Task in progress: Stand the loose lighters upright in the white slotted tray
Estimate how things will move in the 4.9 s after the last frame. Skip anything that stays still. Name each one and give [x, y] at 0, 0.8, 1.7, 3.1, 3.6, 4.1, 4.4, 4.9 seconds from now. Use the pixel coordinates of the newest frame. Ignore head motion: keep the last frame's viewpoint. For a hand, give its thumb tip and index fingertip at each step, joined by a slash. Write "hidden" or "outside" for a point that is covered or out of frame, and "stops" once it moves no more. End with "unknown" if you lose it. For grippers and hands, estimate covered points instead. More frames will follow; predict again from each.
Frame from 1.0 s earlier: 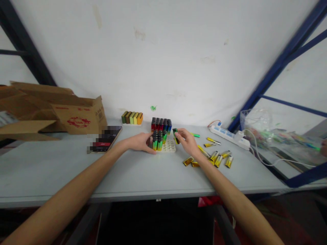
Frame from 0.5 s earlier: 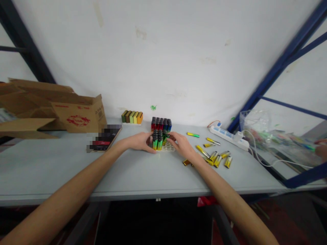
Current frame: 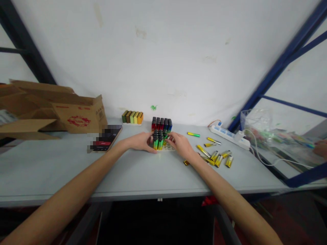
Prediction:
green and gold lighter: [194, 135] [191, 134] [181, 135] [186, 134] [171, 141] [166, 143] [165, 143] [164, 141]
right hand: [166, 140]/[167, 137] [195, 137]/[192, 135] [181, 131]/[179, 129] [180, 131]/[183, 138] [171, 138]/[170, 136] [167, 140]/[166, 138] [167, 141]/[166, 140] [163, 143]/[167, 144]

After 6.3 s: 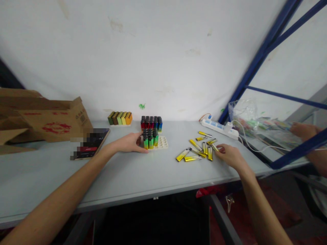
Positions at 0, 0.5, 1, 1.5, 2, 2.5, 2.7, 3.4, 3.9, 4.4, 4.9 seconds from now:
silver and gold lighter: [215, 148] [185, 137] [172, 134] [162, 132] [156, 136] [151, 143] stops
silver and gold lighter: [196, 145] [196, 145] [196, 145] [196, 145] [196, 145] [196, 145] [196, 145] [196, 145] [193, 138] [172, 126] [169, 129]
right hand: [217, 151]/[217, 148] [188, 138]/[184, 131] unknown

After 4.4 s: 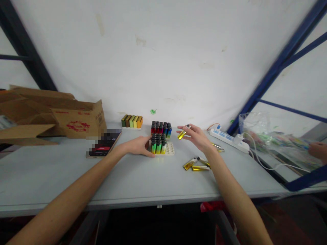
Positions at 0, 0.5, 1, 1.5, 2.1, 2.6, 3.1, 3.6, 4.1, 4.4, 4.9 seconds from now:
silver and gold lighter: [183, 133] [180, 135] [181, 139] [178, 135] [171, 142] [169, 142] stops
silver and gold lighter: [209, 149] [209, 149] [209, 149] [209, 149] [209, 149] [209, 149] [210, 148] [198, 137] [182, 136] [180, 138] [184, 139]
right hand: [185, 128]/[184, 131] [178, 133]/[176, 137] [178, 137]/[182, 146] [175, 137]/[175, 138] [171, 142]/[170, 138] [169, 146]/[167, 140] [211, 148]/[205, 146] [199, 139]/[198, 138] [182, 133]/[181, 133] [178, 137]/[176, 135] [179, 137]/[184, 147]

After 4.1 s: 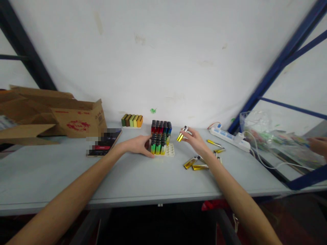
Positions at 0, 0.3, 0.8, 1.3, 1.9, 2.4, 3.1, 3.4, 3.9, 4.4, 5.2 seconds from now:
silver and gold lighter: [182, 134] [180, 137] [184, 138] [182, 136] [172, 143] [169, 143] stops
silver and gold lighter: [214, 143] [214, 143] [214, 143] [214, 143] [214, 143] [214, 143] [214, 143] [214, 143] [212, 141] [198, 132] [183, 137]
right hand: [182, 131]/[181, 132] [178, 135]/[176, 134] [179, 136]/[184, 145] [178, 136]/[177, 138] [173, 141]/[173, 141] [167, 141]/[168, 142] [166, 143]/[169, 144] [169, 145]/[171, 144] [211, 143]/[209, 141] [194, 134]/[195, 130] [179, 136]/[178, 141]

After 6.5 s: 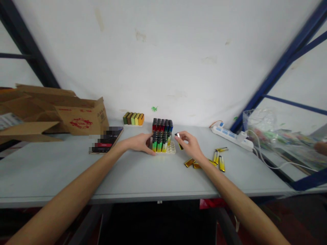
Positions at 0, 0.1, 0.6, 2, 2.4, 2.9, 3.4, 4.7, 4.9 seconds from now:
silver and gold lighter: [179, 141] [178, 140] [170, 143] hidden hidden hidden hidden hidden hidden
silver and gold lighter: hidden hidden hidden [205, 151] [189, 125] [186, 133] hidden [169, 143] [169, 143]
right hand: [176, 137]/[176, 137] [175, 137]/[176, 136] [170, 140]/[172, 142] [200, 144]/[199, 144] [186, 123]/[183, 126] [181, 132]/[185, 141] unknown

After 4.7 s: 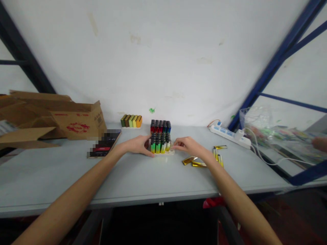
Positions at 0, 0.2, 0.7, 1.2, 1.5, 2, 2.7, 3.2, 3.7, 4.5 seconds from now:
silver and gold lighter: [190, 160] [190, 160] [184, 142] [178, 133] [182, 134] [186, 133] [177, 140] [170, 147] [168, 147] [168, 148]
silver and gold lighter: [199, 164] [199, 164] [199, 164] [199, 164] [199, 164] [199, 164] [199, 164] [199, 164] [197, 156] [195, 145]
right hand: [172, 149]/[174, 149] [186, 156]/[185, 153] [184, 143]/[183, 142] [177, 132]/[177, 133] [180, 131]/[178, 130] [182, 131]/[186, 140] [174, 138]/[175, 138] [169, 147]/[172, 148] [166, 149]/[171, 151] [195, 145]/[194, 146]

